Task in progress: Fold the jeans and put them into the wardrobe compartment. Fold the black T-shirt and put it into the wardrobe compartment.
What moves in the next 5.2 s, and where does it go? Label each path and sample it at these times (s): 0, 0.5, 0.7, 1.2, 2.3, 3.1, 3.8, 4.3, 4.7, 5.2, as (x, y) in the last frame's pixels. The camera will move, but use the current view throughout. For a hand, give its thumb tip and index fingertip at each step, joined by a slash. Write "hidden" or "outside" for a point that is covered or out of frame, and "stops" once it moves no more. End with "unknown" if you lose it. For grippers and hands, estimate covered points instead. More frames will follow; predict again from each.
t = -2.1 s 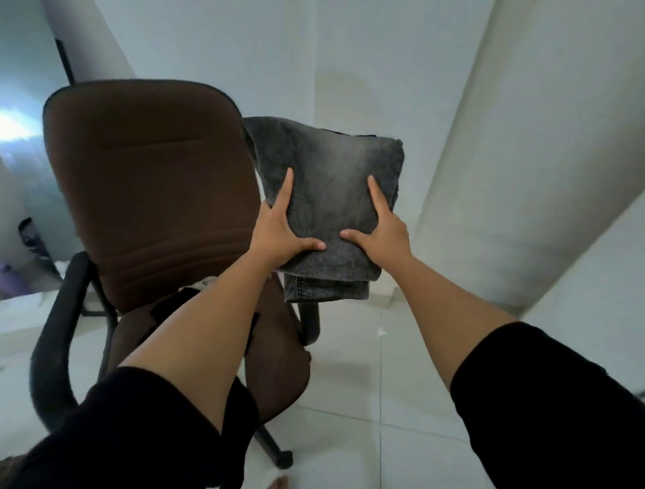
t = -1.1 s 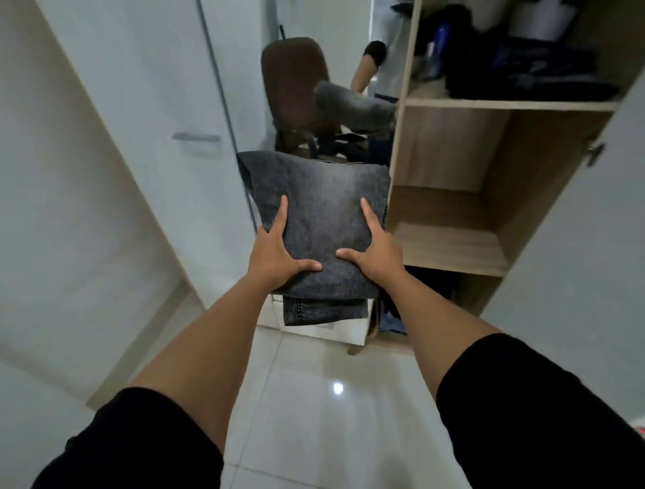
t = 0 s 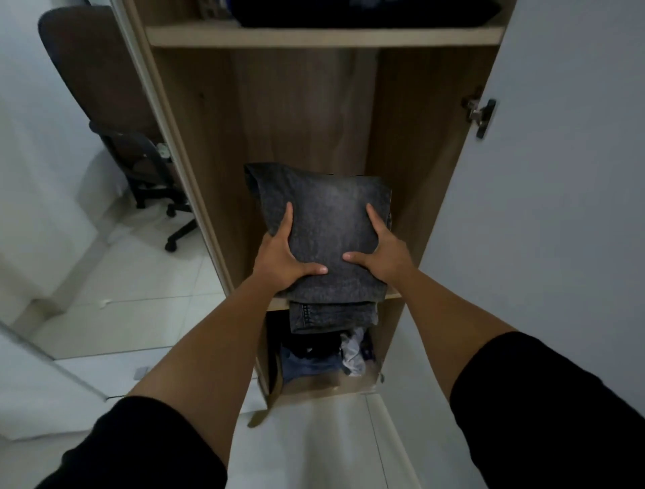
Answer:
folded gray jeans: (328, 242) (321, 258) (321, 257) (316, 218) (313, 201) (313, 201) (313, 201) (313, 201) hidden hidden
left hand: (331, 268)/(286, 199) (324, 276)/(290, 229) (321, 270)/(289, 232) (315, 221)/(292, 197) (287, 207)/(281, 202) (300, 245)/(299, 233) (238, 56)/(238, 75) unknown
right hand: (343, 252)/(371, 202) (332, 265)/(352, 226) (328, 261)/(345, 228) (327, 214)/(340, 195) (330, 205)/(341, 198) (338, 247)/(345, 240) (333, 82)/(340, 94) (30, 17)/(78, 45) unknown

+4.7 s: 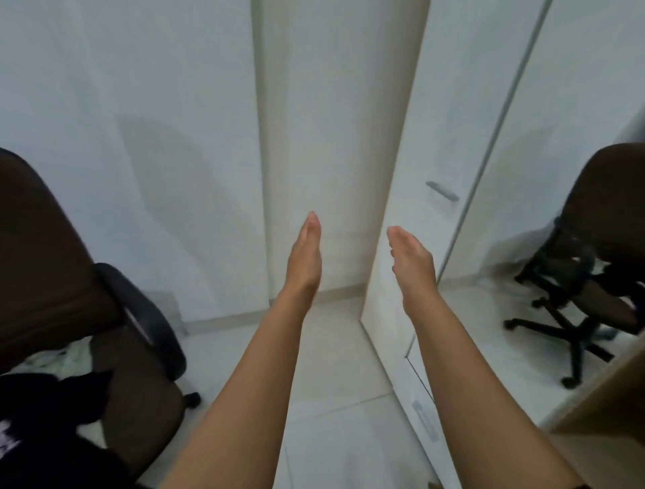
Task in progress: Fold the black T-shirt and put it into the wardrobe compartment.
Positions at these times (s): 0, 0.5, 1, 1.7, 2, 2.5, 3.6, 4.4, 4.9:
black printed T-shirt: (45, 423) (45, 423) (45, 423) (19, 448) (35, 454) (33, 454) (8, 446) outside outside
left hand: (311, 215)/(313, 210) (24, 227)/(35, 226) outside outside outside outside outside outside outside
right hand: (389, 230)/(390, 229) (145, 225)/(157, 224) (16, 287)/(28, 287) (53, 383)/(63, 375) (73, 391)/(77, 380) (81, 389)/(85, 367) outside outside outside

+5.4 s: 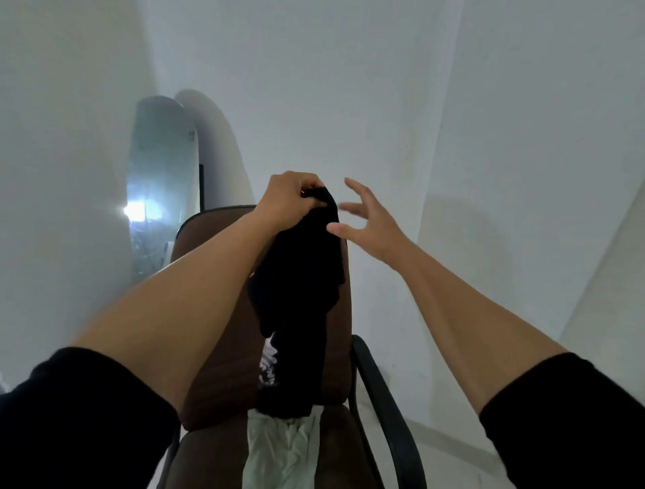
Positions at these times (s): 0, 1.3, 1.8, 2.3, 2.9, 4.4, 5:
black printed T-shirt: (297, 302) (326, 292) (282, 284) (291, 296) (282, 287) (265, 332) outside
left hand: (321, 200)/(326, 195) (271, 232)/(267, 221) (264, 166)/(269, 142) (229, 192)/(242, 178) (248, 162)/(259, 175) (192, 201)/(234, 199) (107, 338)/(199, 313)
right hand: (327, 228)/(343, 183) (386, 197)/(386, 190) (368, 210)/(371, 201) (373, 216)/(371, 201) (333, 216)/(337, 218) (351, 235)/(320, 232) (421, 361)/(339, 363)

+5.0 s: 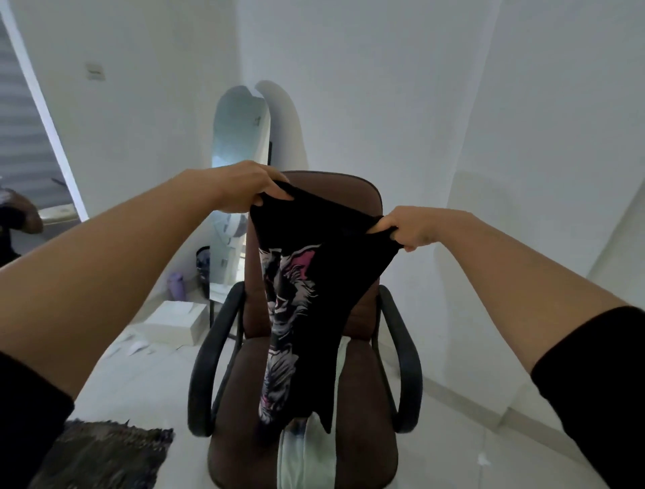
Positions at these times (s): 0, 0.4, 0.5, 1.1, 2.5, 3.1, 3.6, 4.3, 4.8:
black printed T-shirt: (312, 297) (319, 358) (317, 361) (324, 333) (321, 418) (326, 393) (329, 396) (330, 367) (329, 396)
left hand: (258, 196)/(295, 195) (265, 248)/(302, 242) (271, 259)/(304, 253) (301, 260)/(318, 256) (313, 367)/(315, 351) (319, 338)/(317, 320) (321, 352)/(328, 335) (323, 341)/(329, 314) (326, 388)/(310, 360)
right hand: (404, 231)/(361, 234) (380, 289)/(364, 276) (376, 297)/(361, 278) (364, 276)/(356, 267) (341, 381)/(344, 367) (348, 349)/(354, 332) (347, 356)/(351, 340) (351, 341)/(351, 334) (337, 395)/(356, 374)

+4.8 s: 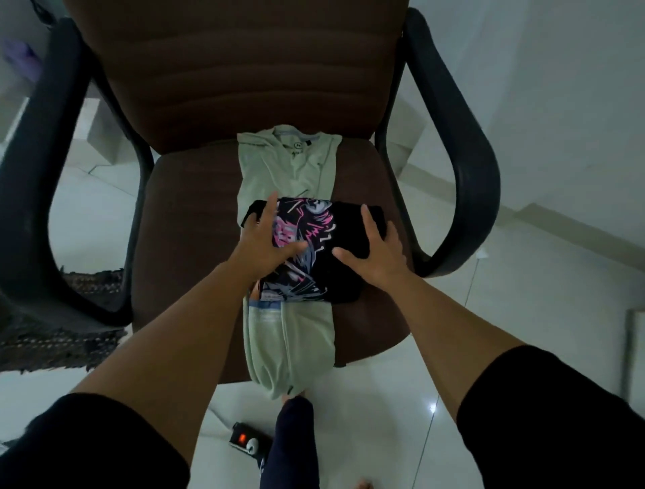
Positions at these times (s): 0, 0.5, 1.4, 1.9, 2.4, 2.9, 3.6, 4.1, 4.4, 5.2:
black printed T-shirt: (317, 250) (311, 232) (316, 223) (313, 222) (316, 205) (611, 276) hidden hidden hidden hidden
left hand: (312, 242)/(274, 190) (269, 191)/(263, 164) (285, 213)/(264, 186) (307, 204)/(295, 177) (302, 167)/(290, 149) (607, 167)/(563, 87) unknown
right hand: (332, 249)/(364, 205) (354, 204)/(366, 165) (346, 222)/(372, 194) (318, 207)/(344, 173) (334, 182)/(359, 158) outside unknown

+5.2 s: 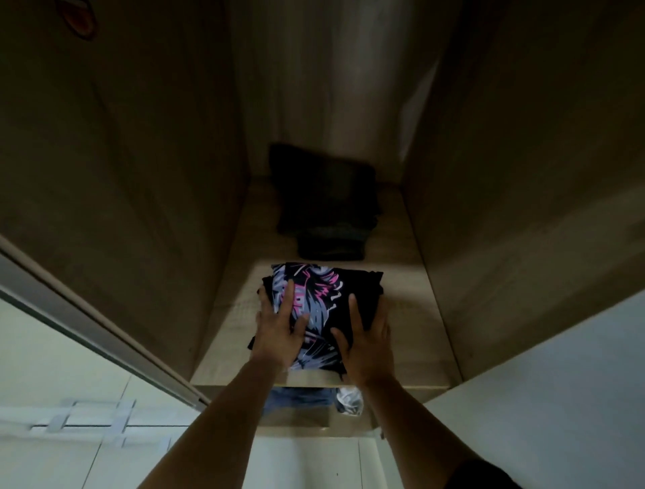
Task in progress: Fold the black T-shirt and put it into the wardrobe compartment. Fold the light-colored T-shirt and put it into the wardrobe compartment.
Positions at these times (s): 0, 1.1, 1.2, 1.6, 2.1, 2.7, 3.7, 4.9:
right hand: (333, 316)/(349, 297) outside/(333, 436) unknown

